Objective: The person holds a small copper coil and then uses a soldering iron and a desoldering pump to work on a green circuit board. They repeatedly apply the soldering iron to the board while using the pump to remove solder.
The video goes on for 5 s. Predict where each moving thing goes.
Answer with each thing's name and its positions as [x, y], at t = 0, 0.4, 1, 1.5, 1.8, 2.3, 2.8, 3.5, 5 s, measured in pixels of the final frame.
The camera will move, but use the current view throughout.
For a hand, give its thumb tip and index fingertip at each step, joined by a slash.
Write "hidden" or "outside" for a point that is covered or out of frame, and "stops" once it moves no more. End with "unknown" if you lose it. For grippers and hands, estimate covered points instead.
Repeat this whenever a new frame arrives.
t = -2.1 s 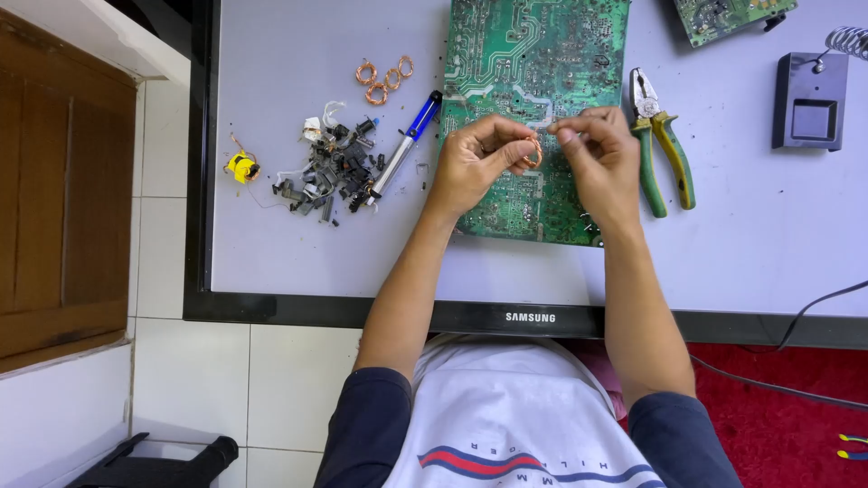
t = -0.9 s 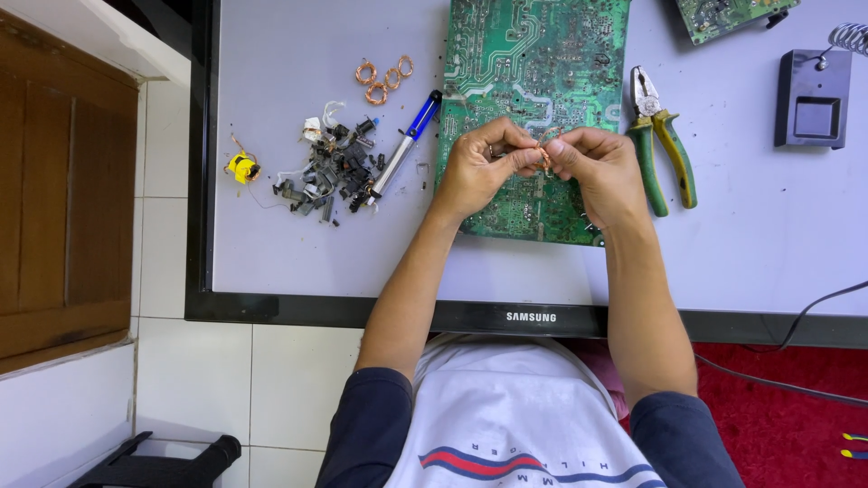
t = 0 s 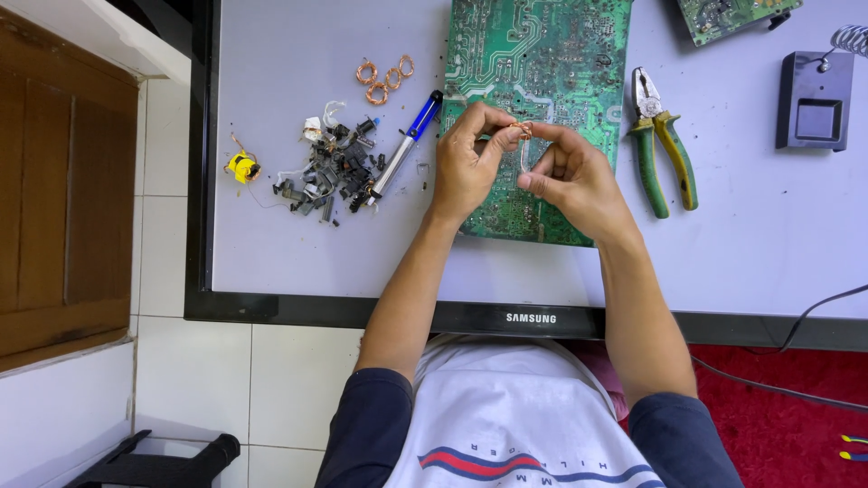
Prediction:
small copper wire coil: [521, 131] [517, 131] [539, 147] [555, 154] [550, 156] [548, 161] [550, 151] [518, 132] [535, 149]
left hand: [516, 126]/[512, 122] [509, 122]/[504, 122] [540, 150]/[548, 137] [550, 152]/[551, 144] [541, 148]/[547, 144] [543, 150]/[550, 145] [541, 144]/[547, 141] [505, 122]/[514, 123] [533, 141]/[532, 131]
right hand: [516, 182]/[529, 129] [512, 185]/[512, 176] [584, 124]/[585, 121] [561, 129]/[568, 124] [560, 138]/[566, 131] [557, 147]/[560, 146] [560, 140]/[550, 146] [551, 151]/[556, 120] [549, 146]/[545, 140]

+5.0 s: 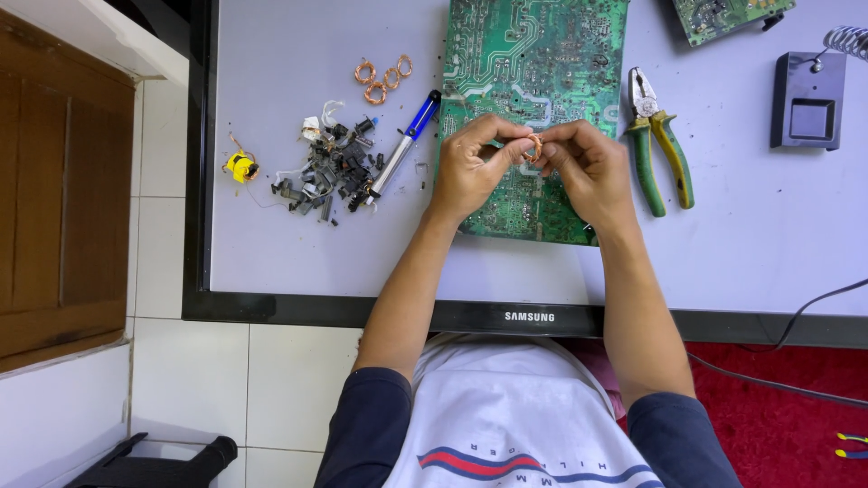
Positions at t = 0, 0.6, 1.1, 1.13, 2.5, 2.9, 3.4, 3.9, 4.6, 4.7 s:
small copper wire coil: [532, 148] [542, 157] [543, 153] [542, 153] [531, 142] [543, 157] [542, 151] [530, 147] [521, 161] [521, 163]
left hand: [530, 140]/[529, 130] [541, 145]/[541, 145] [539, 145]/[536, 146] [538, 144]/[535, 145] [524, 137]/[543, 125] [542, 151]/[557, 145] [540, 146]/[547, 137] [529, 138]/[538, 127] [524, 151]/[536, 154] [524, 153]/[535, 156]
right hand: [546, 145]/[542, 139] [540, 150]/[545, 143] [551, 149]/[546, 149] [552, 148]/[545, 149] [553, 141]/[551, 153] [574, 127]/[568, 139] [562, 130]/[558, 127] [543, 145]/[545, 134] [540, 158]/[540, 152] [535, 161]/[533, 155]

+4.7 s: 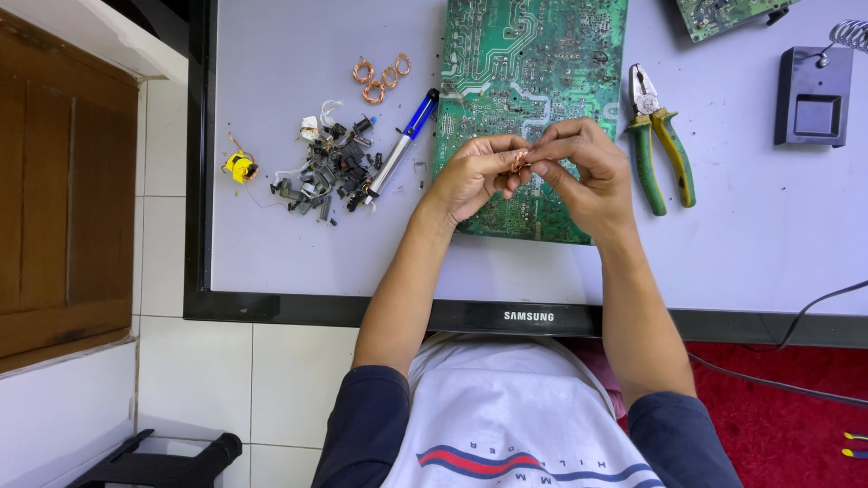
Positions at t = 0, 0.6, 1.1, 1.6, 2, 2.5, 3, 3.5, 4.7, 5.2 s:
small copper wire coil: [519, 161] [533, 138] [535, 141] [536, 144] [536, 146] [540, 144] [543, 140] [543, 143] [541, 137] [449, 96]
left hand: [523, 152]/[534, 154] [524, 137]/[528, 127] [534, 138]/[534, 123] [535, 143]/[535, 130] [534, 143]/[532, 131] [539, 148]/[535, 138] [536, 142]/[538, 133] [539, 143]/[541, 140] [538, 143]/[539, 129] [442, 99]/[443, 92]
right hand: [534, 160]/[531, 154] [547, 139]/[546, 138] [544, 142]/[550, 132] [544, 143]/[550, 134] [541, 145]/[544, 132] [546, 146]/[548, 134] [558, 135]/[549, 128] [553, 138]/[549, 126] [556, 130]/[546, 131] [558, 128]/[551, 119]

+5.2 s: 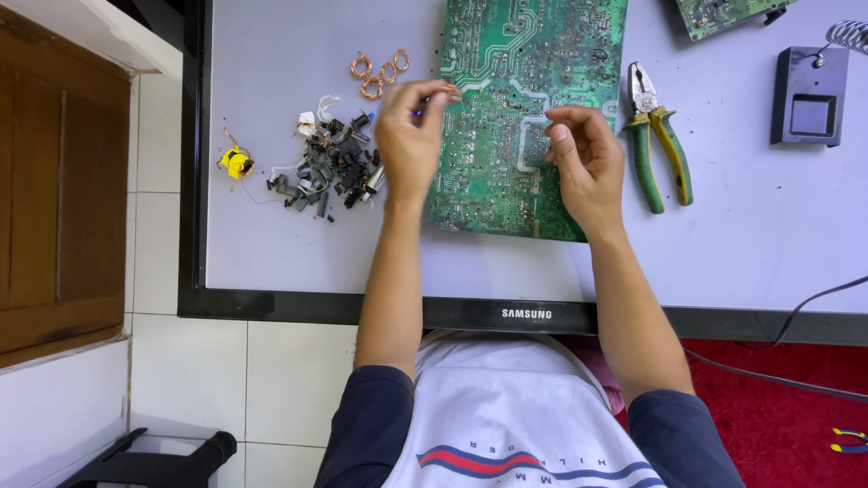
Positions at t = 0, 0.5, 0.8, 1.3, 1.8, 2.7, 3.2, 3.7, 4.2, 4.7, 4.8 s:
small copper wire coil: [449, 94] [410, 91] [410, 91] [410, 89] [380, 82] stops
small yellow transformer: [236, 161] [236, 161] [236, 161] [236, 161] [236, 161] [253, 105] [418, 132] [417, 143] stops
blue and silver desoldering pump: [376, 178] [376, 178] [376, 178] [376, 178] [376, 178] [376, 178] [376, 178] [376, 178] [383, 123] [350, 102] [349, 105]
left hand: [442, 96]/[443, 89] [378, 93]/[367, 71] [331, 100]/[333, 81] [409, 104]/[411, 87] [331, 103]/[330, 75] [269, 101]/[251, 93] [419, 146]/[417, 97] [428, 156]/[420, 111] [385, 132]/[374, 108] [359, 102]/[339, 73] [356, 105]/[339, 68]
right hand: [559, 127]/[551, 117] [553, 128]/[546, 124] [551, 128]/[545, 128] [547, 131]/[538, 134] [551, 133]/[542, 133] [554, 129]/[544, 129] [562, 126]/[552, 126] [583, 118]/[570, 119] [613, 107]/[600, 106] [620, 106]/[611, 109] [627, 104]/[627, 99]

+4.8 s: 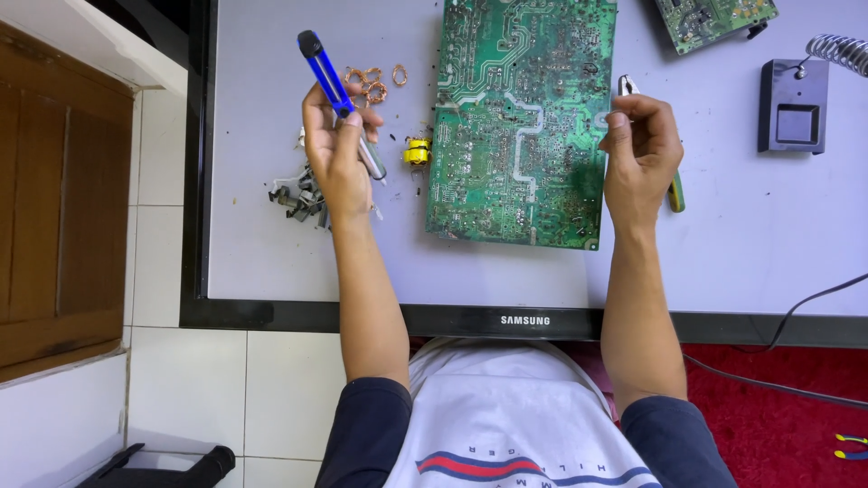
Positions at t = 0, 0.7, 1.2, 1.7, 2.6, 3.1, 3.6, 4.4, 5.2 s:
blue and silver desoldering pump: [349, 115] [493, 156] [410, 126] [427, 124] [395, 136] [395, 141] [376, 137] [394, 123] [352, 123]
soldering iron with light blue handle: hidden hidden hidden hidden outside outside [787, 96] [599, 126] [593, 125]
left hand: [356, 115]/[339, 80] [486, 150]/[511, 114] [423, 112]/[430, 76] [433, 108]/[447, 78] [340, 122]/[388, 121] [359, 121]/[400, 150] [368, 118]/[402, 148] [412, 117]/[426, 122] [353, 108]/[379, 110]
right hand: [618, 112]/[617, 107] [509, 171]/[511, 146] [483, 170]/[489, 171] [349, 176]/[323, 145] outside outside unknown

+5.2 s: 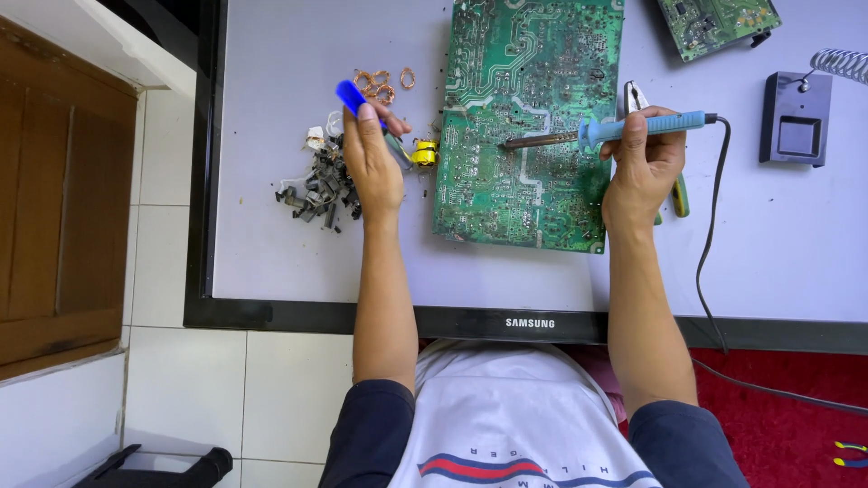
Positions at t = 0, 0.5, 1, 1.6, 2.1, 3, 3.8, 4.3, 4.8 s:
blue and silver desoldering pump: [380, 127] [378, 132] [434, 108] [437, 121] [443, 122] [450, 122] [466, 120] [447, 136] [452, 128]
left hand: [362, 112]/[387, 114] [344, 122]/[374, 117] [411, 94]/[438, 95] [413, 105]/[440, 109] [421, 108]/[448, 111] [431, 110]/[457, 113] [477, 111]/[483, 110] [410, 134]/[467, 149] [440, 121]/[470, 139]
right hand: [641, 115]/[639, 116] [641, 115]/[637, 116] [639, 117]/[636, 122] [635, 121]/[640, 126] [633, 124]/[640, 129] [643, 123]/[649, 129] [658, 120]/[661, 129] [643, 118]/[641, 122] [636, 121]/[637, 125]

